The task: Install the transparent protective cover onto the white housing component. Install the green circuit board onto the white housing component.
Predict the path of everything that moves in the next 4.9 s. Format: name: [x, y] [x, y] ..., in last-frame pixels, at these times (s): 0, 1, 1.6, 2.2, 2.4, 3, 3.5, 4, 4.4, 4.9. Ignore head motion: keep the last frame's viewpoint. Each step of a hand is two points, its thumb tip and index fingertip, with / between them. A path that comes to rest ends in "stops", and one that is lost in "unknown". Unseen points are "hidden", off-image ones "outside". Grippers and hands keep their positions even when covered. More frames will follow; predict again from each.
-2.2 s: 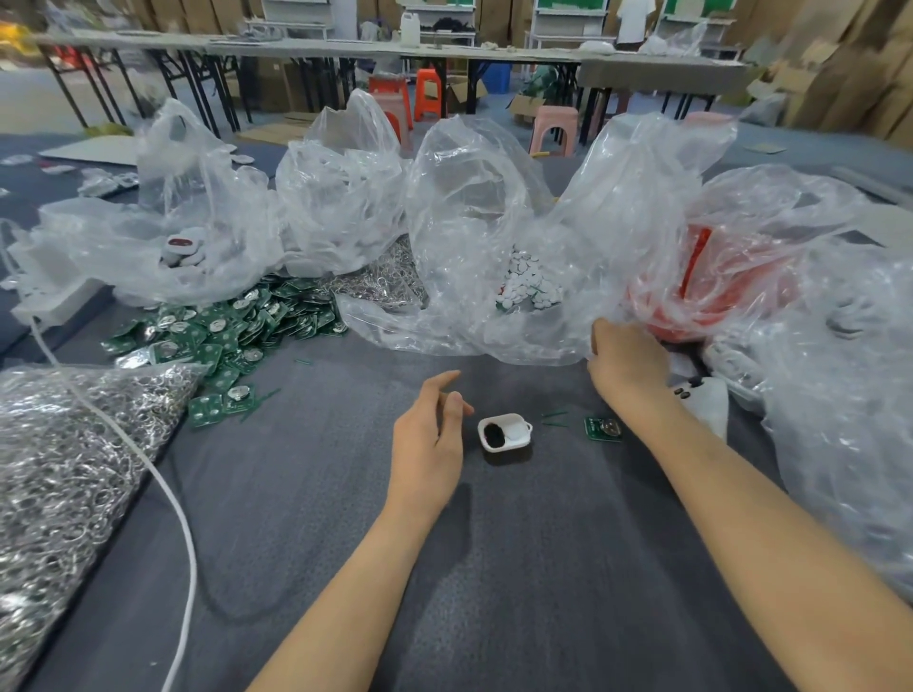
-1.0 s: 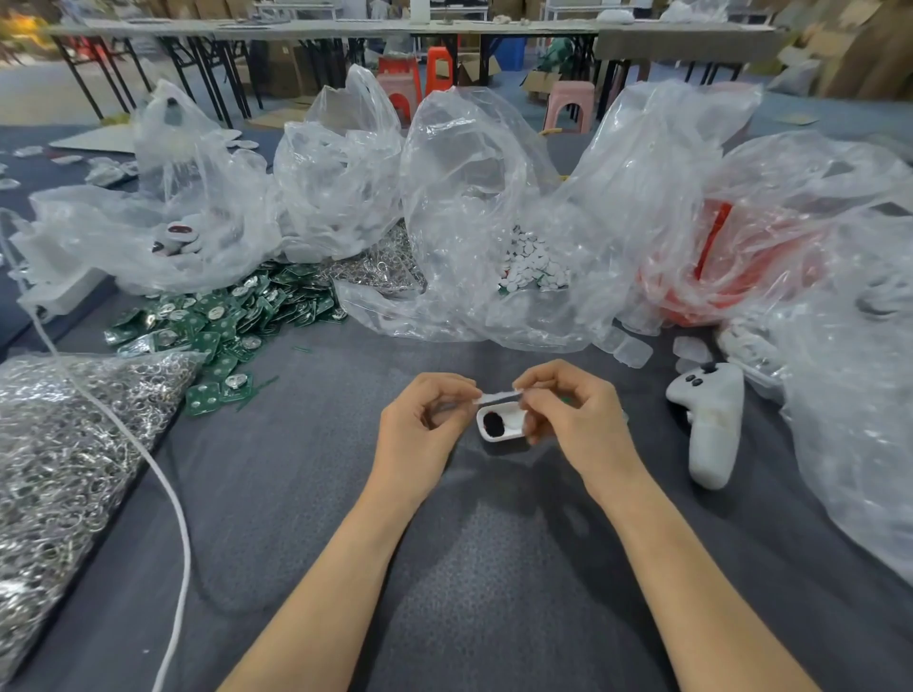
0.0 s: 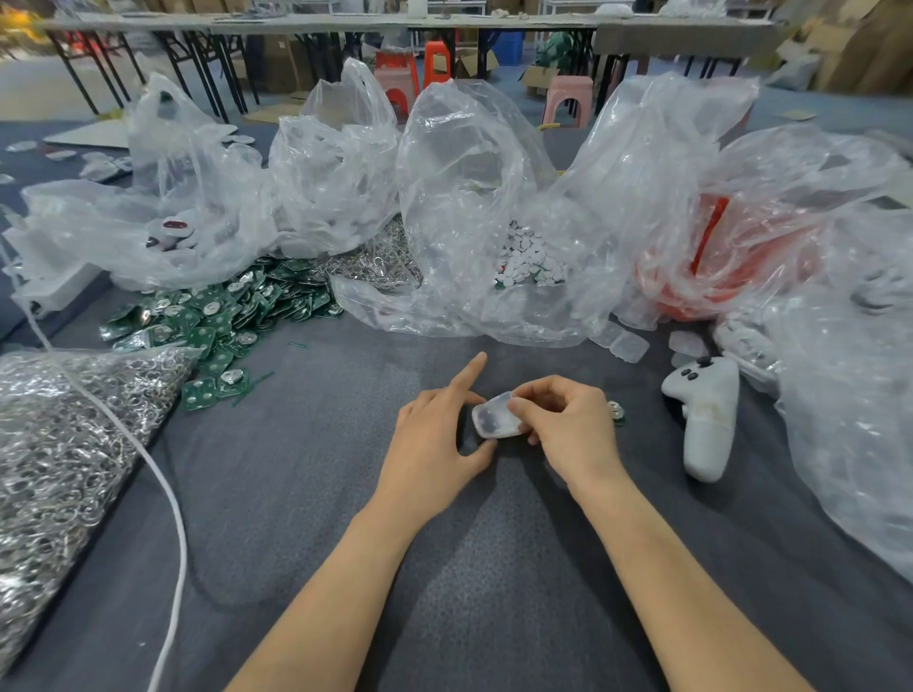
white housing with oval window: [498, 419] [503, 422] [503, 422] [475, 428] stops
transparent protective cover: [498, 415] [503, 419] [503, 421] [475, 427] stops
green circuit board: [233, 382] [233, 382] [233, 382] [262, 381] [272, 381] [432, 356] [490, 392] [541, 397] [531, 385] [528, 385]
left hand: [496, 438]/[482, 349] [505, 445]/[490, 431] [501, 440]/[502, 412] [247, 399]/[248, 374] [267, 395]/[267, 359] [425, 357]/[426, 356] [466, 386]/[486, 384] [459, 407]/[466, 386] [464, 412]/[473, 398] [468, 413]/[475, 398]
right hand: [511, 402]/[511, 399] [520, 411]/[520, 410] [523, 413]/[522, 410] [501, 409]/[496, 423] [500, 411]/[495, 426] [496, 386]/[494, 393] [497, 388]/[493, 390] [523, 404]/[524, 395] [517, 404]/[536, 392] [521, 406]/[537, 389]

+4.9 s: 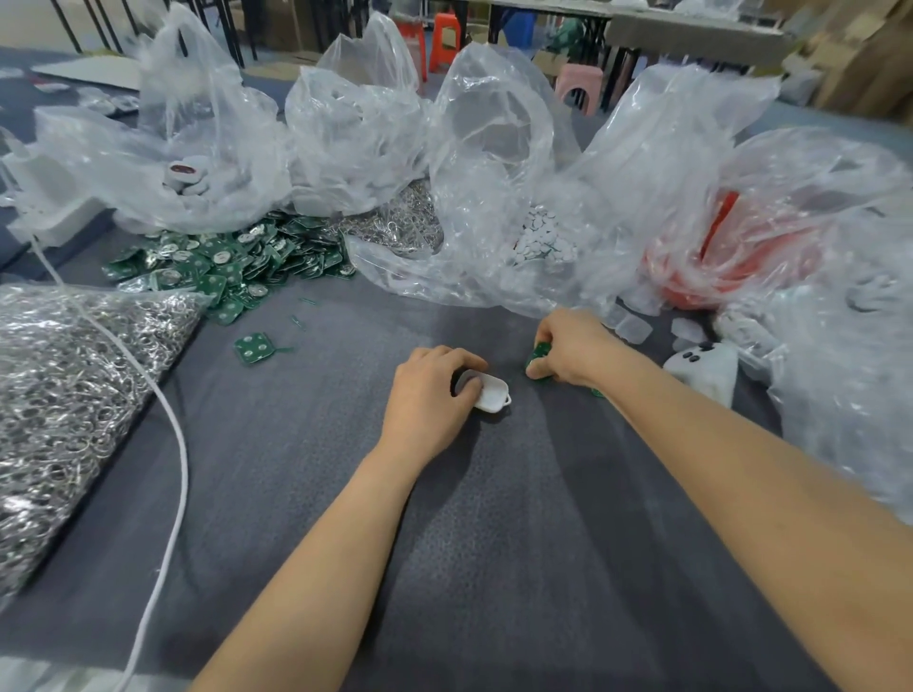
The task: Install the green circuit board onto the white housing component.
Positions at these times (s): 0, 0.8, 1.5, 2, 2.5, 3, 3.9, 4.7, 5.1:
white housing with oval window: [489, 394] [482, 391] [485, 398] [496, 403] [501, 402] [500, 422] stops
transparent protective cover: [489, 392] [481, 389] [487, 397] [498, 403] [502, 402] [503, 425] [504, 432] hidden hidden
green circuit board: [541, 352] [565, 351] [551, 367] [542, 381] [539, 388] [546, 382] [533, 401] [512, 424] [511, 425]
left hand: [478, 377]/[485, 364] [485, 400]/[502, 352] [493, 422]/[479, 336] [479, 413]/[498, 346] [486, 392]/[487, 357] [465, 407]/[495, 360] [485, 447]/[498, 399] [501, 449]/[498, 405] [501, 448]/[496, 405]
right hand: [528, 375]/[544, 360] [565, 358]/[567, 343] [549, 371]/[545, 348] [551, 374]/[542, 358] [551, 380]/[540, 366] [543, 394]/[545, 368] [520, 418]/[533, 401] [502, 443]/[509, 422] [503, 440]/[508, 423]

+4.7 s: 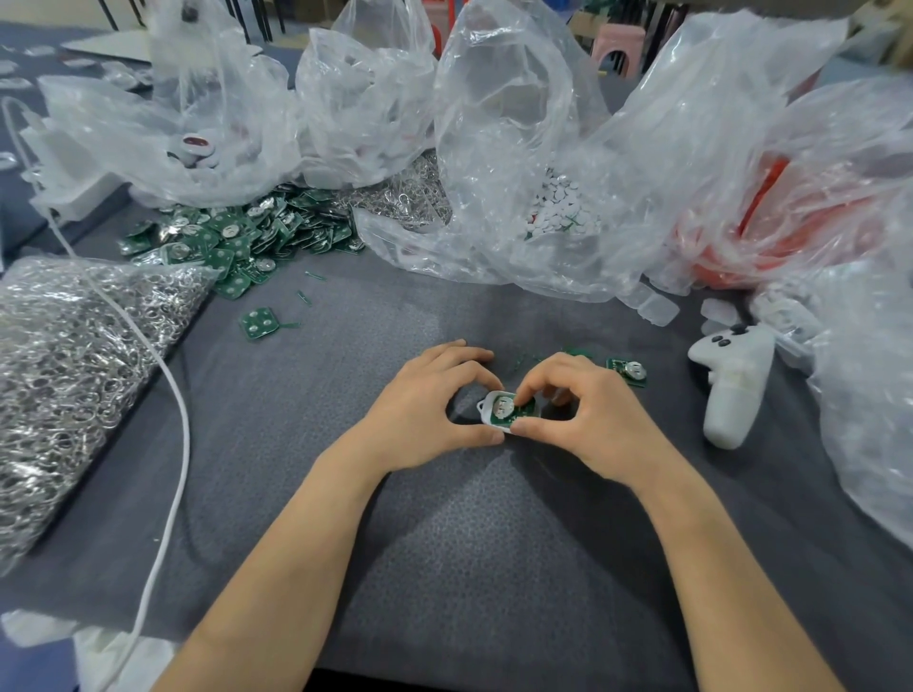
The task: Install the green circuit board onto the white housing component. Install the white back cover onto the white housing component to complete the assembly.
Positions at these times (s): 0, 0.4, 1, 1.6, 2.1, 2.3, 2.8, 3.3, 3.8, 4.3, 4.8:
white housing with oval window: [498, 411] [500, 411] [498, 411] [499, 411] [500, 413] [506, 412] [515, 393] [510, 386] [512, 389] [515, 387] [519, 382]
green circuit board: [511, 410] [509, 410] [507, 409] [508, 409] [507, 412] [509, 411] [518, 393] [512, 384] [515, 387] [517, 384] [520, 380]
clear plastic bag of white covers: [367, 97] [367, 97] [367, 97] [367, 97] [367, 97] [367, 97] [370, 77] [373, 81] [366, 95] [358, 98] [358, 102]
left hand: [506, 434]/[504, 388] [505, 433]/[503, 388] [505, 435]/[500, 390] [505, 434]/[500, 390] [408, 269]/[403, 238] [262, 175]/[255, 138] [368, 129]/[367, 139] [359, 142]/[362, 141] [334, 188]/[340, 181] [331, 177]/[338, 166] [303, 154]/[305, 158]
right hand: [506, 428]/[514, 406] [508, 425]/[514, 407] [502, 417]/[506, 399] [500, 417]/[508, 401] [502, 419]/[510, 406] [508, 398]/[509, 378] [482, 419]/[483, 357] [483, 409]/[482, 348] [487, 412]/[483, 347] [489, 410]/[485, 348] [488, 405]/[497, 326]

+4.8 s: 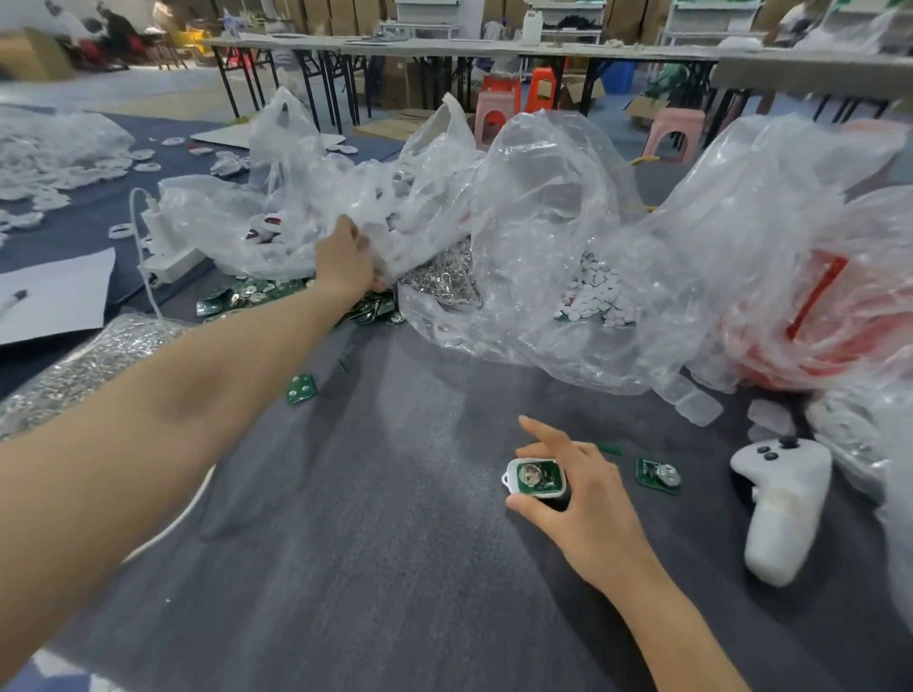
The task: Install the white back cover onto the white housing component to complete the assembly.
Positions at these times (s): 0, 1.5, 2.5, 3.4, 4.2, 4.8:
white back cover: hidden [530, 455] [542, 467] [539, 482] [538, 475] [521, 475]
left hand: [359, 238]/[360, 242] [501, 441]/[527, 459] [522, 504]/[524, 410] [528, 500]/[537, 455] [523, 492]/[531, 444] [513, 473]/[525, 446]
right hand: [503, 498]/[516, 418] [544, 459]/[539, 448] [535, 488]/[538, 439] [529, 505]/[529, 462] [549, 473]/[536, 458] [526, 475]/[521, 456]

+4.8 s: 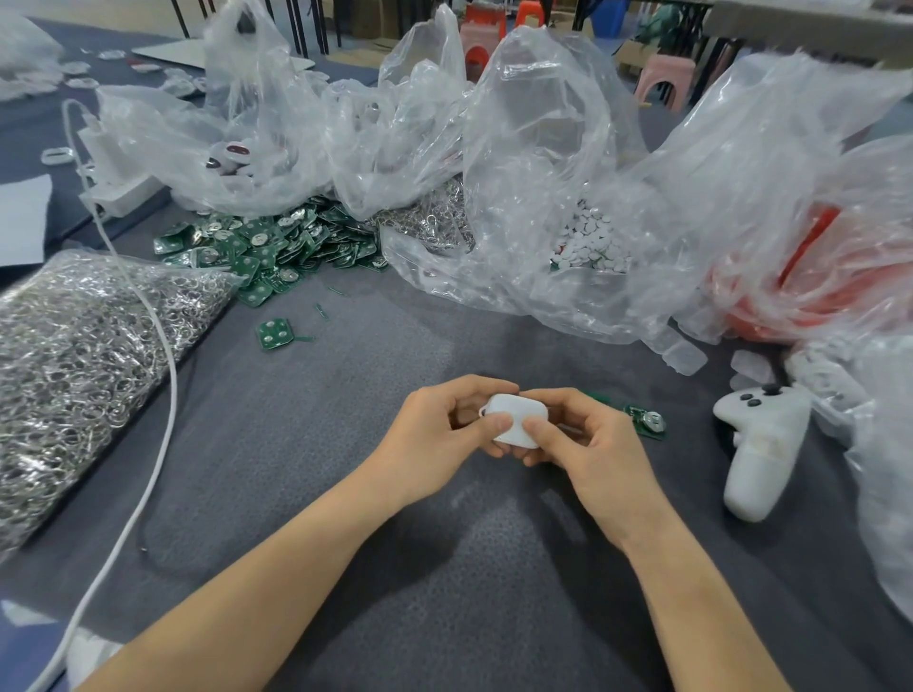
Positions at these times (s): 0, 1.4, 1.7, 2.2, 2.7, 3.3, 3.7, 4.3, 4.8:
white housing with oval window: [514, 422] [509, 407] [507, 401] [520, 401] [513, 408] [518, 412] [524, 422] [516, 408] [520, 414]
white back cover: [515, 419] [510, 403] [508, 396] hidden hidden hidden hidden hidden hidden
left hand: [507, 418]/[519, 391] [505, 409]/[498, 404] [512, 410]/[507, 402] [504, 402]/[516, 384] [505, 414]/[504, 408] [512, 428]/[512, 410] [529, 455]/[519, 422] [517, 433]/[516, 399] [520, 439]/[522, 415]
right hand: [520, 420]/[515, 401] [528, 405]/[522, 391] [523, 407]/[520, 388] [530, 399]/[526, 386] [518, 405]/[512, 395] [519, 407]/[518, 403] [521, 413]/[523, 413] [521, 403]/[518, 404] [515, 408]/[522, 407]

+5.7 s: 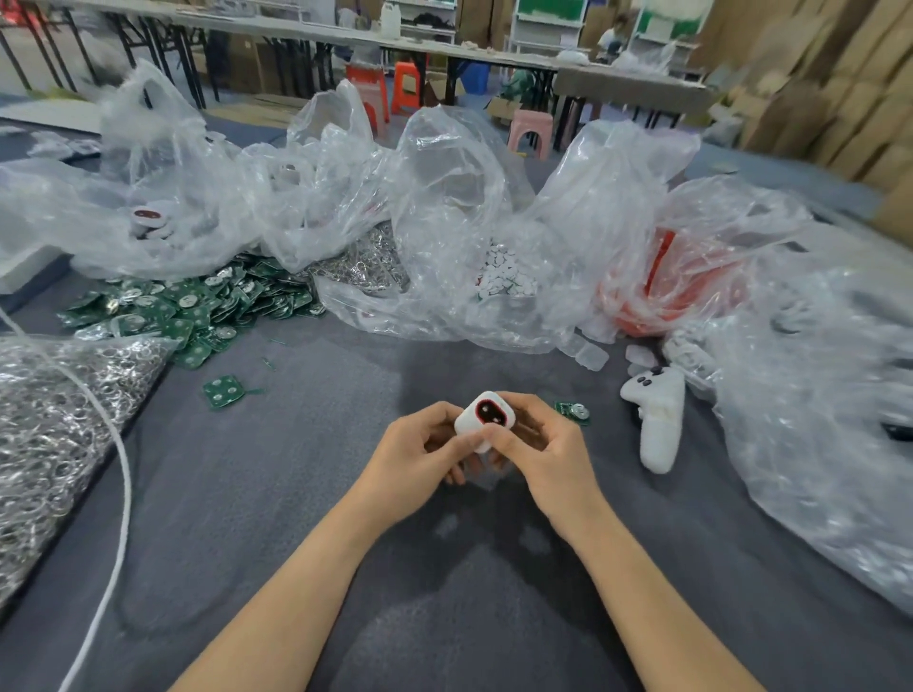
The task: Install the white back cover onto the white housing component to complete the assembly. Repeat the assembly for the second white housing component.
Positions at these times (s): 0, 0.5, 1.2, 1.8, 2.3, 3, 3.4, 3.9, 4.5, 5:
white housing with oval window: [485, 418] [489, 441] [489, 430] [492, 434] [499, 432] [509, 428] [445, 399] stops
white back cover: hidden [490, 438] [489, 427] [492, 431] [498, 429] [508, 426] [445, 397] stops
white housing with oval window: hidden hidden hidden hidden hidden [903, 265] [487, 429] [463, 471] stops
small red oval ring: hidden hidden hidden hidden hidden [899, 243] [528, 414] [514, 408] [499, 436] [475, 450]
left hand: [489, 431]/[486, 432] [453, 421]/[468, 385] [441, 417]/[466, 400] [441, 421]/[470, 410] [438, 420]/[467, 424] [509, 472]/[518, 431] [455, 432]/[489, 409] [446, 463]/[483, 448] [465, 453]/[495, 396] [484, 487]/[481, 414]
right hand: [481, 427]/[485, 399] [612, 289]/[600, 293] [632, 290]/[636, 291] [680, 258]/[687, 258] [771, 340]/[781, 348] [877, 246]/[872, 271] [502, 422]/[507, 433] [507, 426]/[498, 407] [487, 446]/[489, 421] [479, 455]/[480, 429]

